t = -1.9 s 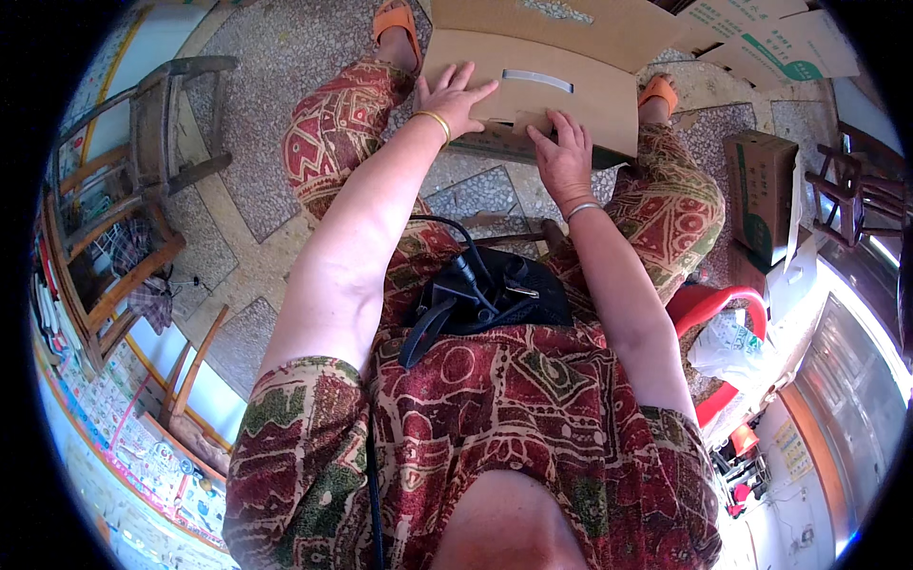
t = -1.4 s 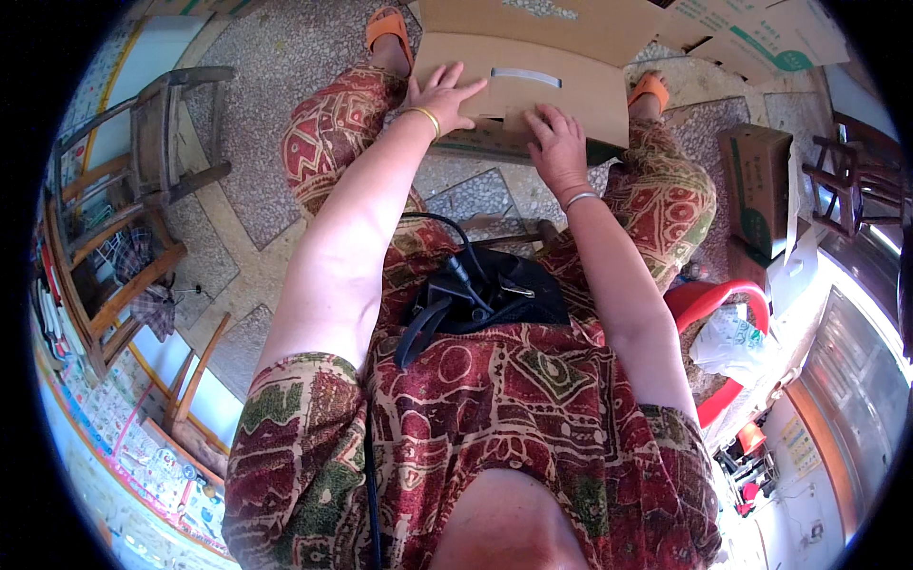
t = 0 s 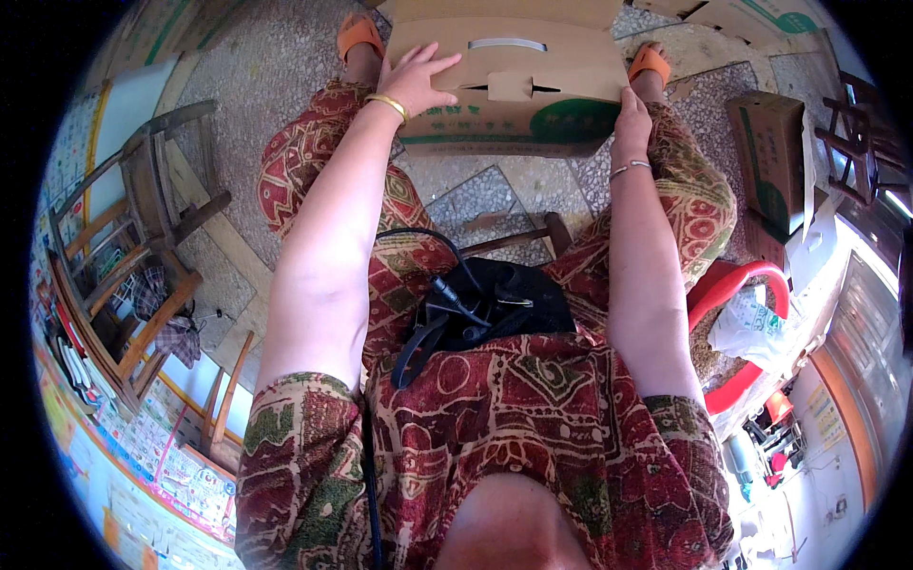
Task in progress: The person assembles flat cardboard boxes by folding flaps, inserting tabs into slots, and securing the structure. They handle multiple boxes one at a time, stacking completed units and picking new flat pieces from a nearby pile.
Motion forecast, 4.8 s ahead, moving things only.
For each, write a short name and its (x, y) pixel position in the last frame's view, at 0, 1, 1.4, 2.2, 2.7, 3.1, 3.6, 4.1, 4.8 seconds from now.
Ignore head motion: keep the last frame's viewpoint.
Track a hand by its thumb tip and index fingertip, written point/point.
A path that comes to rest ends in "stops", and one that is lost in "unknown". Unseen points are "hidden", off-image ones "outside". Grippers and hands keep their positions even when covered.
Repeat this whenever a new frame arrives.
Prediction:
brown cardboard box with green print and white handle: (506, 83) (518, 43) (575, 132) (524, 82) (530, 133) (531, 149) (556, 123) (560, 96) (533, 153)
left hand: (450, 100)/(458, 56) (338, 38)/(315, 25) unknown
right hand: (629, 87)/(621, 88) (694, 105)/(691, 92) (801, 240)/(793, 197) (730, 172)/(723, 146) (592, 201)/(540, 156) (582, 211)/(548, 185) (559, 226)/(586, 148) (559, 213)/(570, 136) unknown

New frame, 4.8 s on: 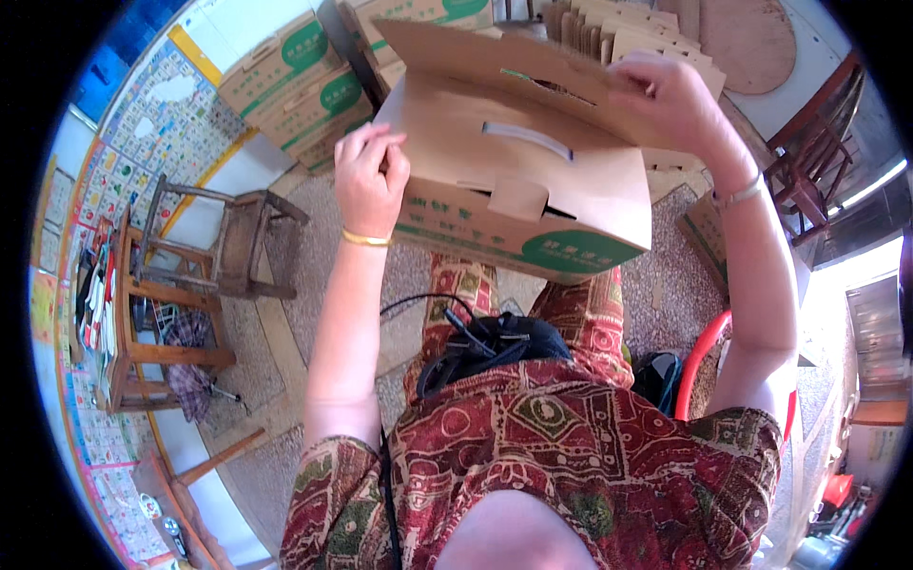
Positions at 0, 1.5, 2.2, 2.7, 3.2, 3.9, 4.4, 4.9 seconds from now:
left hand: (395, 148)/(396, 138) (410, 132)/(375, 94) (466, 146)/(473, 120) (475, 162)/(484, 135) (513, 155)/(500, 132) (509, 155)/(489, 139) (511, 163)/(502, 138) (510, 157)/(501, 134)
right hand: (616, 95)/(611, 75) (571, 140)/(574, 131) (553, 226)/(549, 199) (575, 213)/(579, 198) (559, 177)/(573, 160) (557, 182)/(542, 158) (554, 191)/(546, 174) (543, 191)/(546, 167)

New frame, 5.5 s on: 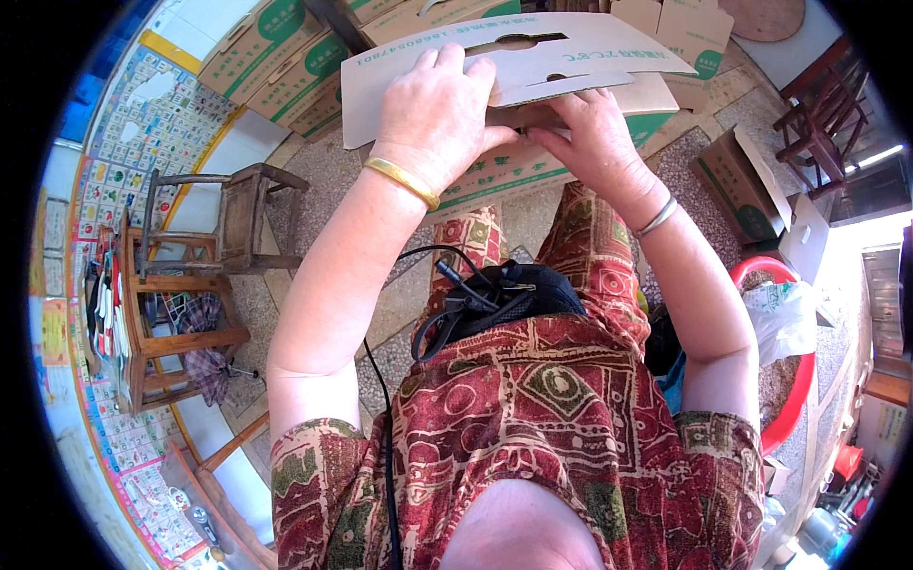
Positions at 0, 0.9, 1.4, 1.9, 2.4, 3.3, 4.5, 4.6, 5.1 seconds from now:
brown cardboard box with green print and white handle: (511, 111) (512, 91) (508, 92) (501, 92) (505, 90) (490, 92) (467, 118) (453, 118) (417, 121)
right hand: (537, 130)/(540, 98) (553, 180)/(546, 162) (550, 159)/(542, 139) (545, 148)/(536, 129) (548, 152)/(539, 130) (575, 185)/(576, 154) (551, 175)/(544, 161) (545, 176)/(536, 152) (527, 172)/(517, 125)

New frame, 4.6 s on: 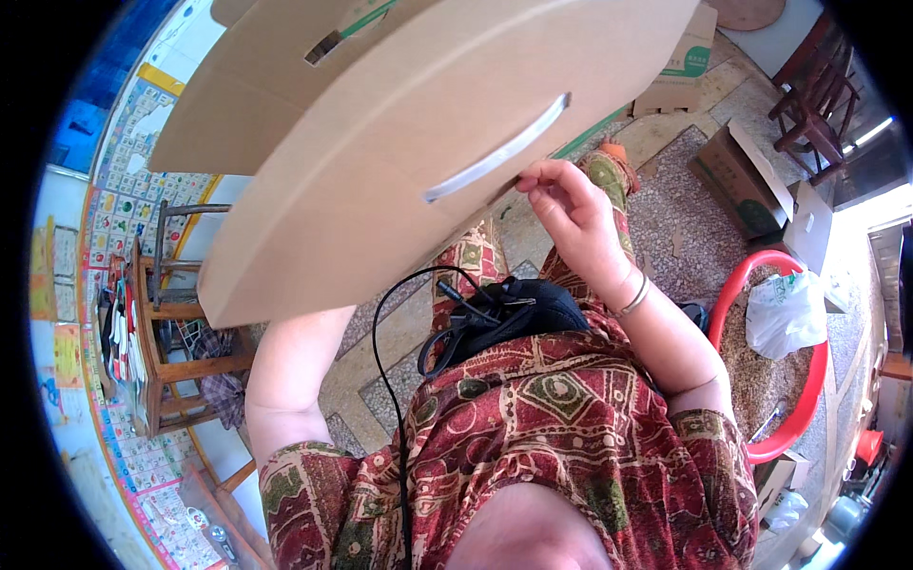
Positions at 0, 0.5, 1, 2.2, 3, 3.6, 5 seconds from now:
brown cardboard box with green print and white handle: (442, 150) (409, 155) (398, 156) (475, 125) (484, 131) (493, 146) (492, 145)
left hand: (429, 135)/(450, 119) (362, 137)/(393, 111) (284, 148)/(324, 111) (304, 145)/(320, 128) (349, 169)/(306, 132) (382, 197)/(351, 156) (346, 121)/(345, 101)
right hand: (537, 196)/(526, 173) (518, 194)/(503, 150) (500, 206)/(491, 186) (623, 188)/(624, 158) (643, 109)/(665, 83) (598, 93)/(589, 63) (568, 121)/(555, 83)

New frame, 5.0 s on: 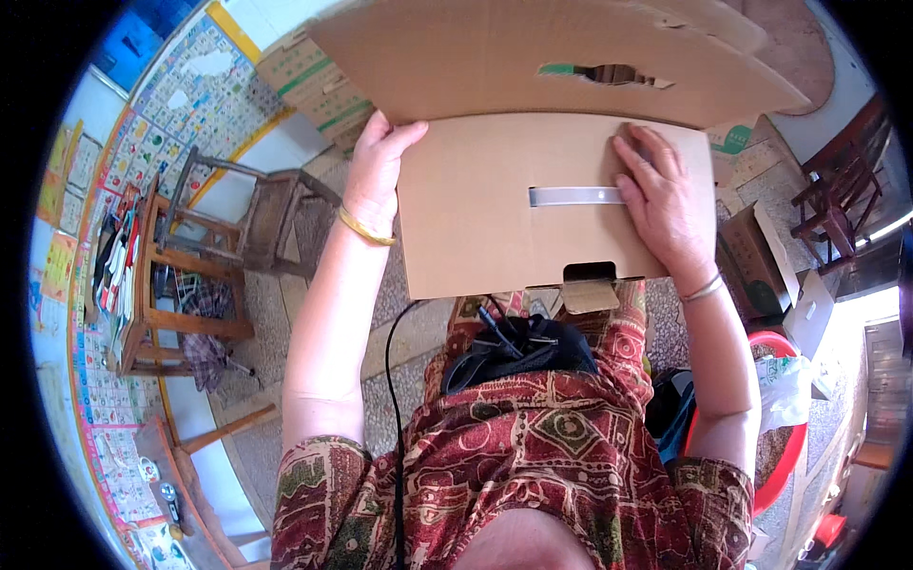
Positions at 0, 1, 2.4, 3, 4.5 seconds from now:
brown cardboard box with green print and white handle: (553, 185) (553, 188) (568, 203) (559, 205) (550, 183)
left hand: (421, 123)/(423, 103) (421, 132)/(432, 113) (411, 174)/(432, 174) (391, 176)/(425, 174) (506, 211)/(502, 122)
right hand: (625, 180)/(623, 142) (594, 160)/(599, 136) (794, 209)/(773, 149) (581, 312)/(552, 266) (571, 171)/(565, 151)

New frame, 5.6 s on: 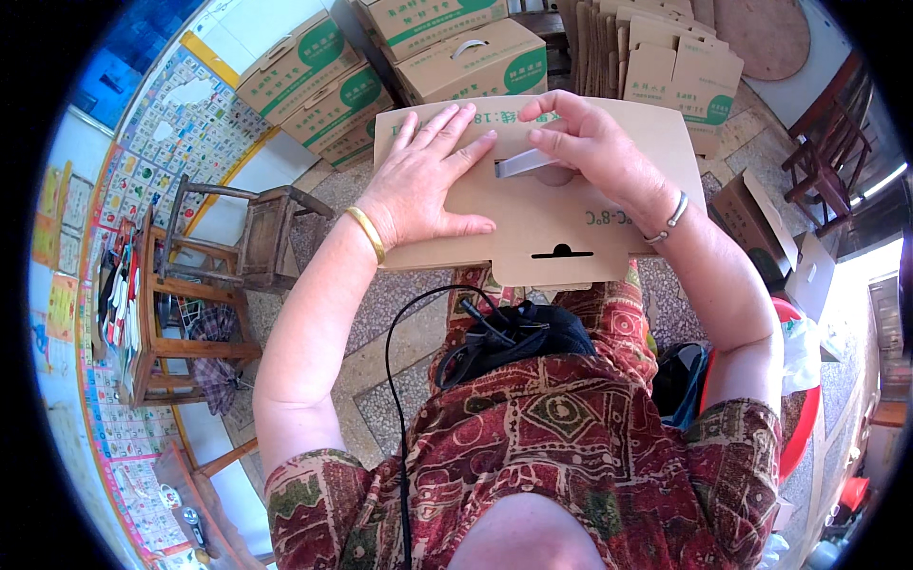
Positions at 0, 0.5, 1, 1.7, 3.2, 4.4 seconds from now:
brown cardboard box with green print and white handle: (531, 185) (532, 169) (528, 169) (506, 169) (534, 168) (536, 167)
left hand: (483, 225)/(494, 134) (511, 233)/(518, 171) (522, 251)/(536, 200) (549, 248)/(558, 199) (521, 193)/(525, 180) (532, 179)/(530, 166)
right hand: (530, 132)/(525, 129) (531, 104)/(526, 104) (528, 116)/(526, 115) (587, 98)/(579, 95) (564, 202)/(567, 214) (578, 249)/(567, 214)

